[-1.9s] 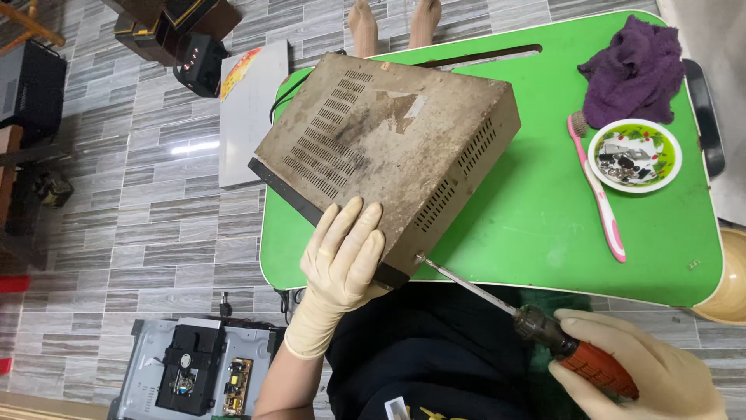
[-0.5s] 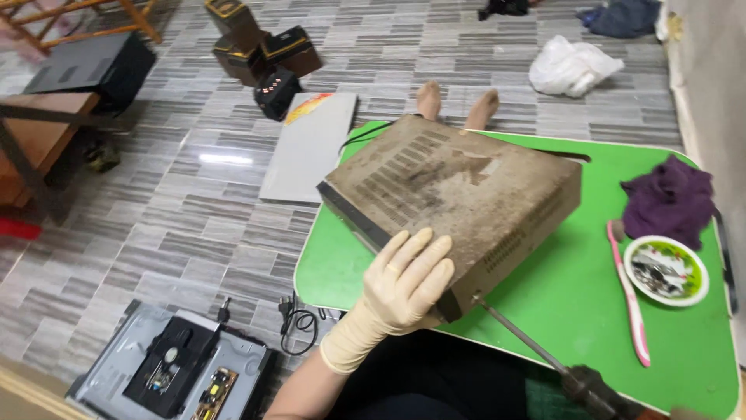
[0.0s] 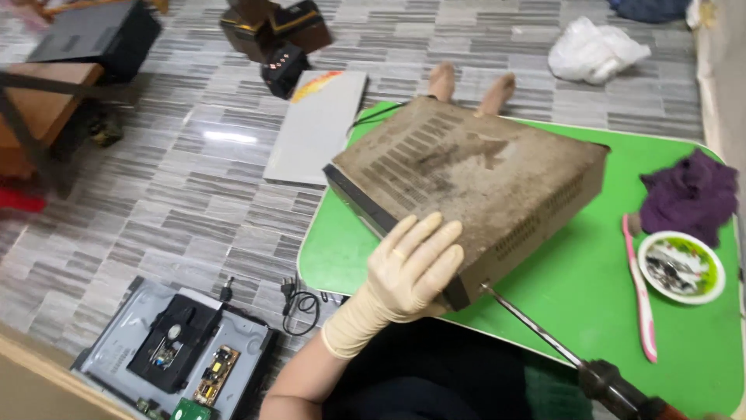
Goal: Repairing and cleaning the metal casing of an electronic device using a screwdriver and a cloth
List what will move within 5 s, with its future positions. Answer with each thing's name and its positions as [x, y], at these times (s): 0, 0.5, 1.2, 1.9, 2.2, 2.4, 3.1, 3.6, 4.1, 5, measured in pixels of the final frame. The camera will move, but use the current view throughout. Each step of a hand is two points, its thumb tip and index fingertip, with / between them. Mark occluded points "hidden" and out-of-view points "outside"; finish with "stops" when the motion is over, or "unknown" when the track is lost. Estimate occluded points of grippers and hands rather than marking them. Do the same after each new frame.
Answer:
dirty metal-cased electronic device: [460, 187] [466, 185] [471, 178] [472, 146] [471, 146] [470, 148] [464, 146] [474, 152] [488, 202] [487, 204]
orange-handled screwdriver: hidden hidden [646, 330] [655, 168] [667, 222] [675, 211] [684, 236] [689, 264] [628, 401] [580, 397]
left hand: [448, 310]/[464, 250] [463, 267]/[464, 250] [482, 275]/[461, 225] [482, 217]/[444, 162] [484, 217]/[445, 161] [483, 216]/[443, 160] [482, 215]/[442, 162] [493, 228]/[455, 175] [503, 301]/[511, 285] [497, 351]/[520, 290]

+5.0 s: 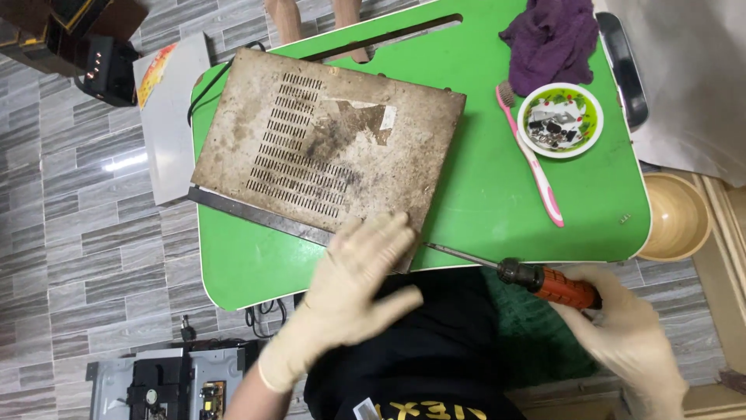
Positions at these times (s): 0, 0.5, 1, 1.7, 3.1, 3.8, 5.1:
dirty metal-cased electronic device: [326, 155] [313, 162] stops
orange-handled screwdriver: [522, 274] [512, 276] [517, 280] [527, 280] [513, 282] [509, 282] [507, 288]
left hand: [415, 292]/[408, 224] [396, 222]/[392, 169] [399, 223]/[395, 170] [399, 221]/[394, 170] [395, 219]/[391, 166] stops
right hand: [558, 312]/[569, 279] [547, 307]/[550, 272] [542, 317]/[555, 280] [561, 315]/[568, 285] [553, 323]/[554, 283] [553, 315]/[546, 290] [552, 314]/[534, 299]

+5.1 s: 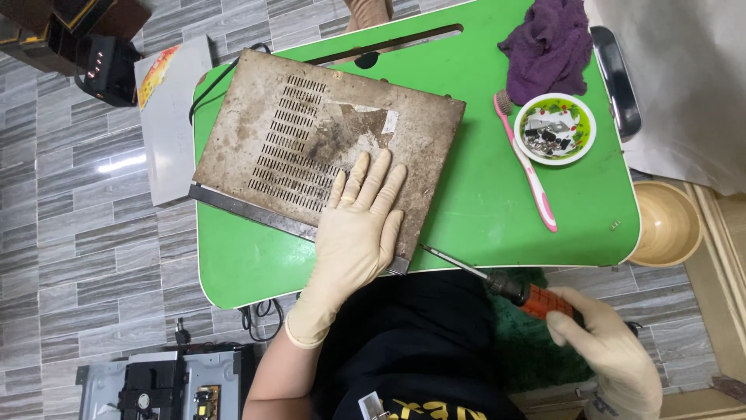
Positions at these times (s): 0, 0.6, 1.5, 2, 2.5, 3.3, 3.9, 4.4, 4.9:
dirty metal-cased electronic device: [326, 155] [326, 155] [326, 155] [326, 155] [326, 155] [326, 155] [326, 155] [350, 156] [348, 157]
orange-handled screwdriver: [511, 289] [509, 288] [509, 286] [511, 284] [516, 277] [512, 289] [606, 282] [496, 203] [456, 179]
left hand: [403, 212]/[401, 163] [403, 211]/[400, 162] [402, 212]/[398, 161] [401, 211]/[397, 162] [402, 210]/[398, 161] [402, 210]/[398, 161] [407, 218]/[394, 172] [182, 170]/[193, 160] [215, 126]/[242, 142]
right hand: [555, 316]/[537, 301] [553, 319]/[545, 319] [556, 312]/[536, 296] [561, 308]/[542, 289] [573, 294]/[552, 290] [551, 324]/[531, 284] [627, 325]/[590, 285] [499, 255]/[480, 225] [461, 230]/[453, 203]

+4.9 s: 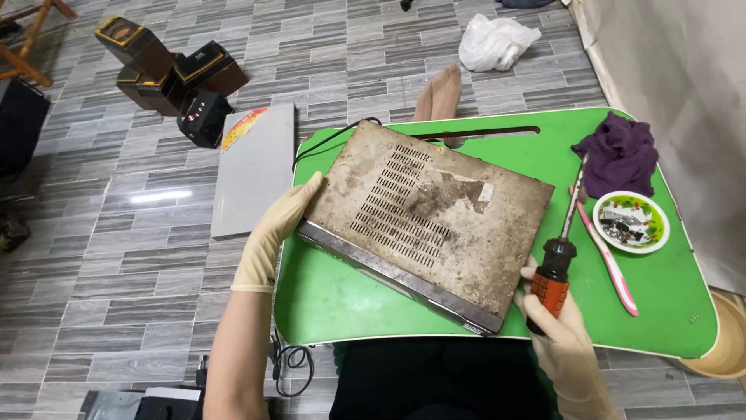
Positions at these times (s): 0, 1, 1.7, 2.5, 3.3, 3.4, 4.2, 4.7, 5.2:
dirty metal-cased electronic device: [424, 224] [424, 219] [398, 204] [406, 202] [398, 215] [397, 213] [399, 211] [399, 212] [402, 220]
orange-handled screwdriver: [557, 257] [574, 209] [463, 113] [548, 184] [479, 231] stops
purple cloth: [618, 155] [618, 155] [618, 155] [618, 155] [612, 131] [634, 90] [401, 132] [403, 122] [389, 138]
left hand: [319, 176]/[323, 193] [357, 209]/[334, 219] [339, 276]/[339, 266] [349, 327]/[328, 280] [417, 315]/[358, 282] [418, 313]/[360, 283] [423, 308]/[382, 290] stops
right hand: [527, 306]/[520, 281] [530, 246]/[543, 222] [491, 140]/[482, 126] [561, 210]/[586, 195] [644, 117]/[634, 98] [658, 85]/[649, 56] [403, 146]/[398, 123] [399, 132]/[403, 121] [380, 148]/[370, 146]

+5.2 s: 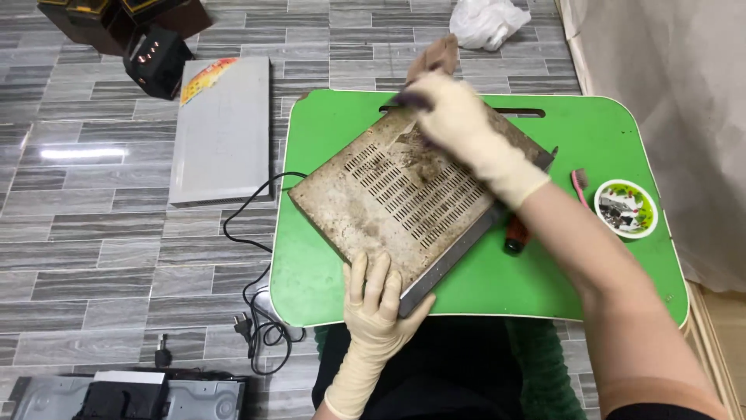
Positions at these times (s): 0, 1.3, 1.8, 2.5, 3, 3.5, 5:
dirty metal-cased electronic device: [415, 195] [421, 175] [418, 170] [428, 171] [431, 171] [428, 175] [423, 166]
purple cloth: [417, 105] [395, 228] [406, 229] [413, 196] [321, 192] [425, 278] [440, 224]
left hand: [429, 291]/[398, 271] [433, 281]/[402, 270] [433, 279]/[401, 267] [436, 278]/[406, 265] [436, 279]/[408, 270] [428, 279]/[381, 265] [435, 276]/[414, 249]
right hand: [401, 116]/[389, 112] [407, 251]/[380, 240] [404, 258]/[381, 249] [440, 230]/[392, 208] [343, 211]/[311, 214] [448, 303]/[414, 298] [457, 212]/[418, 191]

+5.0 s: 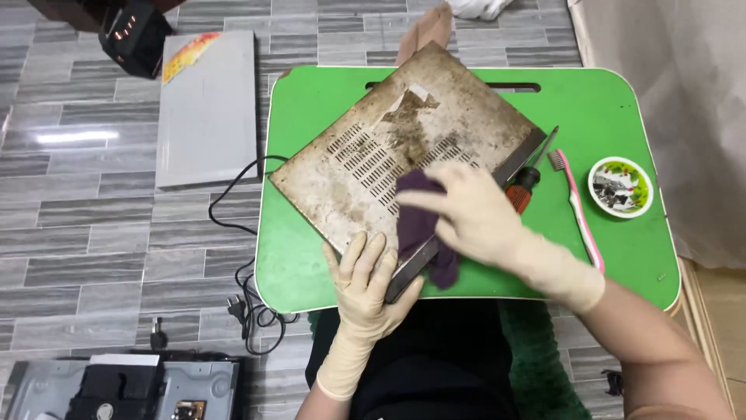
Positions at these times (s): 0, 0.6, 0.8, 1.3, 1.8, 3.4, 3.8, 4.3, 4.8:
purple cloth: [424, 224] [375, 175] [404, 92] [399, 178] [441, 131] [498, 99] [426, 162] [449, 115] [388, 208]
left hand: [419, 276]/[397, 251] [422, 276]/[398, 250] [423, 275]/[400, 250] [425, 275]/[401, 253] [425, 276]/[402, 252] [424, 276]/[402, 252] [421, 275]/[399, 252] [421, 274]/[399, 253] [410, 298]/[365, 249]
right hand: [442, 212]/[402, 190] [375, 198]/[341, 190] [401, 82]/[382, 72] [403, 201]/[371, 196] [403, 165]/[406, 166] outside [408, 197]/[402, 136] [453, 97]/[460, 58] [398, 226]/[379, 193]

